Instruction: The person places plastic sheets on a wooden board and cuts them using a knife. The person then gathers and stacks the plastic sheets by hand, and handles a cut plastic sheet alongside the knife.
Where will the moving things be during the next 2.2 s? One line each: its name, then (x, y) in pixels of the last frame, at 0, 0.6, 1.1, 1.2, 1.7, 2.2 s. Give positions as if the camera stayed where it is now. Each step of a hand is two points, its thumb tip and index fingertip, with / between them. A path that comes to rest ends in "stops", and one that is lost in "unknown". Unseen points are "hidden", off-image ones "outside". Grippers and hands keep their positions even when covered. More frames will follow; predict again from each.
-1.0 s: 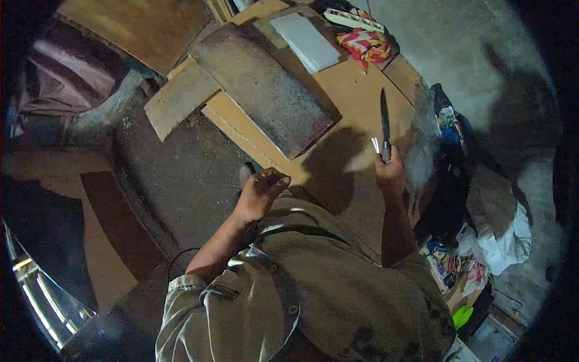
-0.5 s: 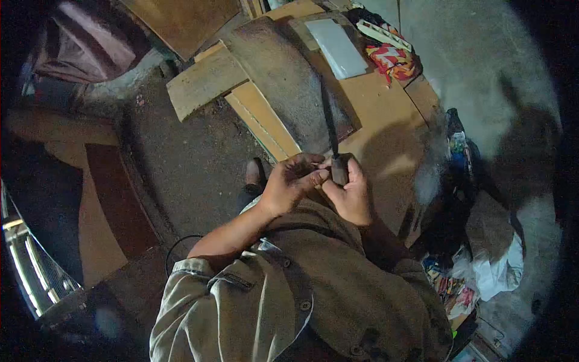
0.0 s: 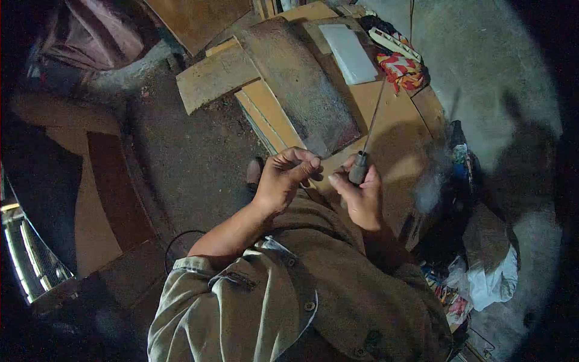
long knife with gray handle: (368, 140) (385, 136) (389, 136) (388, 136) (351, 137) (366, 136)
small clear plastic strip: (325, 165) (326, 168) (325, 169) (325, 169) (318, 160) (311, 152)
left hand: (312, 161)/(314, 161) (304, 156)/(305, 157) (300, 156)/(301, 157) (299, 154)/(300, 155) (308, 185)/(309, 177) (304, 162)/(309, 167)
right hand: (334, 176)/(346, 165) (344, 170)/(360, 151) (347, 168)/(364, 148) (348, 166)/(365, 145) (333, 180)/(345, 158) (330, 170)/(342, 161)

